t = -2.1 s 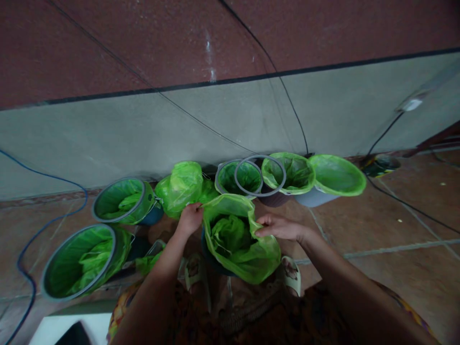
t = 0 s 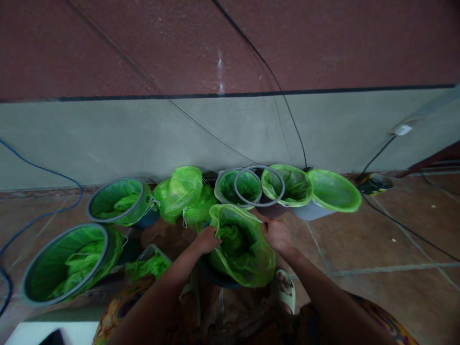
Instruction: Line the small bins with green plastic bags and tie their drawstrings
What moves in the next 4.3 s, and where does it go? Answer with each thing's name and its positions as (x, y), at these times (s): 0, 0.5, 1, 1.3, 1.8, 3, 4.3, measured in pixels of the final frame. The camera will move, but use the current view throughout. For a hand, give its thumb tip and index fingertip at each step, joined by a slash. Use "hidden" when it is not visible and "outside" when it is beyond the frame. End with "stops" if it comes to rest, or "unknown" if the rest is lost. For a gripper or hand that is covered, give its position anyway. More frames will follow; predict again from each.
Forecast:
filled green drawstring bag: (240, 245) (234, 239) (231, 251) (234, 250) stops
left hand: (219, 242)/(219, 241) (220, 226)/(222, 218) (238, 206)/(240, 195) (231, 202)/(234, 199) (235, 216)/(239, 222) (243, 227)/(246, 231) (244, 218)/(243, 220)

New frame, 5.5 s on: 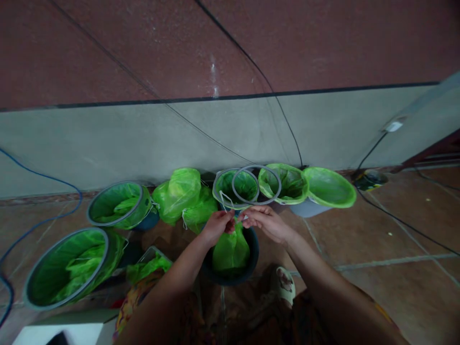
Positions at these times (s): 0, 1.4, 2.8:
left hand: (236, 211)/(234, 221) (235, 224)/(240, 218) (239, 247)/(239, 241)
right hand: (246, 213)/(241, 218) (242, 230)/(242, 233) (247, 227)/(244, 229)

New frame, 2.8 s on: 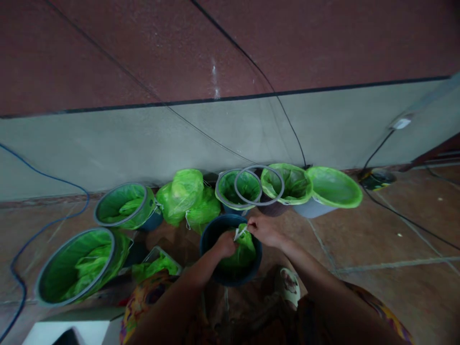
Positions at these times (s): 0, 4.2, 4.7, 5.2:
filled green drawstring bag: (241, 249) hidden (159, 232) (159, 232)
empty green plastic bag: hidden (86, 250) (178, 201) (226, 220)
right hand: (250, 227)/(246, 229) (105, 226)/(108, 229) (169, 195)/(165, 189) (226, 238)/(227, 219)

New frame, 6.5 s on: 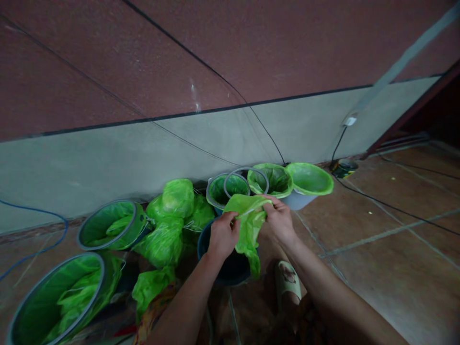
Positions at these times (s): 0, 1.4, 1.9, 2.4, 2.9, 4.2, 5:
empty green plastic bag: (247, 220) (253, 208) (241, 186) (225, 209) (245, 202) (286, 201) (354, 187)
left hand: (237, 221)/(241, 217) (191, 216)/(193, 208) (155, 201)/(152, 186) (182, 208)/(186, 206) (220, 216)/(228, 207) (211, 217)/(216, 207) (118, 210)/(115, 183)

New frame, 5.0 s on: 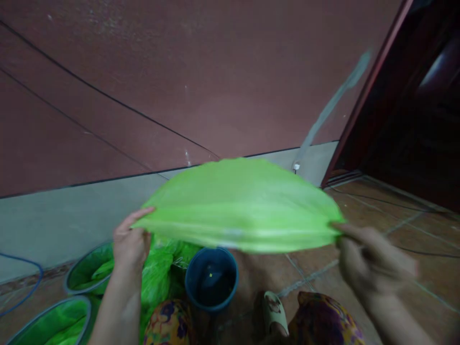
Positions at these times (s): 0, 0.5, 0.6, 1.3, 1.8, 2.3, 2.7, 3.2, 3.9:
empty green plastic bag: (239, 205) (193, 273) (186, 287) (184, 325) (195, 327) outside outside outside (192, 262)
left hand: (154, 223)/(153, 211) (123, 271)/(124, 261) (114, 277)/(114, 275) (109, 322)/(135, 317) (151, 339)/(144, 316) outside/(128, 344) outside outside (112, 294)/(115, 274)
right hand: (333, 235)/(323, 226) outside outside outside outside (198, 306)/(197, 305) (202, 314)/(204, 306) (209, 298)/(208, 292) (263, 253)/(257, 231)

